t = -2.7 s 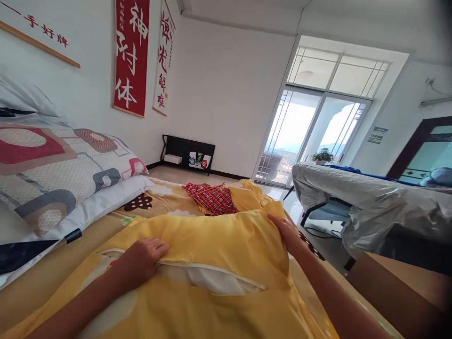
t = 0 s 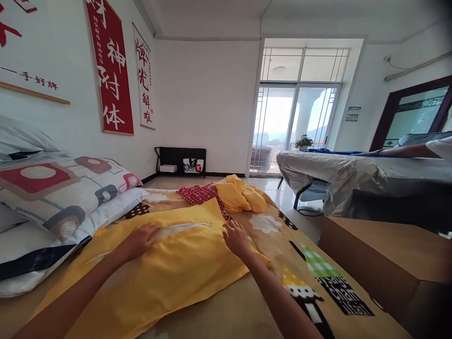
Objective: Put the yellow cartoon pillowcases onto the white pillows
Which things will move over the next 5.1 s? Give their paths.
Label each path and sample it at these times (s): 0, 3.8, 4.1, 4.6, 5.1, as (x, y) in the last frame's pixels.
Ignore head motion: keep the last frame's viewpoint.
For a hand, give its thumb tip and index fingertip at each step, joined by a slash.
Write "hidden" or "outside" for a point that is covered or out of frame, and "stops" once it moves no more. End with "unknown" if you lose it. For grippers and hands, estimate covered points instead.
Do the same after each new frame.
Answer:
yellow cartoon pillowcase: (159, 268) (172, 268) (168, 267) (158, 266) (150, 285)
white pillow: (177, 230) (181, 242) (177, 235) (166, 236) (165, 242)
right hand: (226, 234)/(223, 230) (253, 256)/(254, 253) (252, 256)/(252, 261) (256, 250)/(252, 253) (222, 243)/(220, 239)

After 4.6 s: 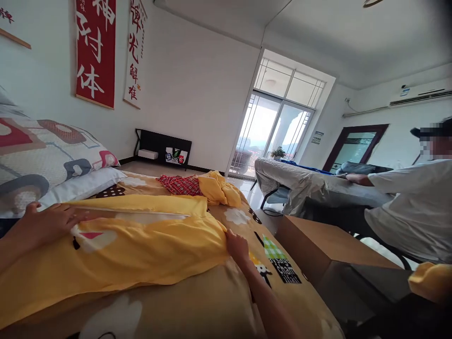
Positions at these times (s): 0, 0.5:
yellow cartoon pillowcase: (134, 247) (128, 261)
right hand: (228, 234)/(224, 237) (200, 227)/(199, 225)

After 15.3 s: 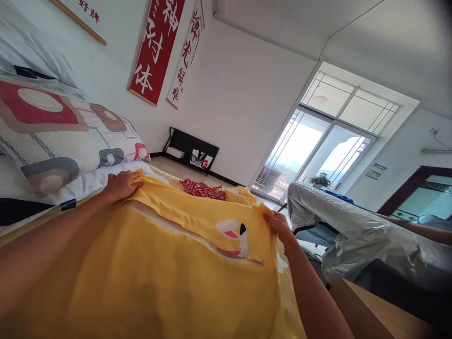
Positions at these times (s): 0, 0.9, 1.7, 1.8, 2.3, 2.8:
yellow cartoon pillowcase: (169, 268) (136, 265) (135, 276) (137, 277) (150, 275) (180, 265)
white pillow: (177, 229) (189, 231) (182, 226) (185, 229) (191, 228) (190, 229)
left hand: (142, 181)/(140, 180) (191, 273)/(199, 254) (184, 243)/(189, 238) (184, 249)/(188, 241) (185, 227)/(188, 228) (182, 238)/(186, 231)
right hand: (263, 213)/(264, 215) (222, 240)/(223, 239) outside outside outside/(268, 329) (211, 260)/(207, 242)

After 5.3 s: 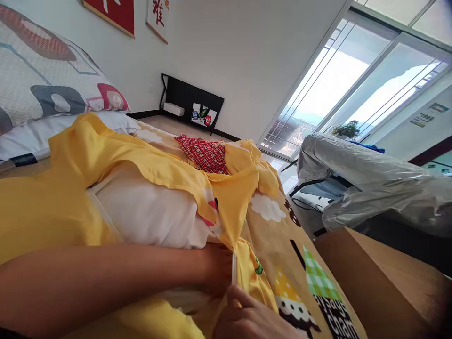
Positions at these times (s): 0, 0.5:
yellow cartoon pillowcase: (127, 292) (147, 309)

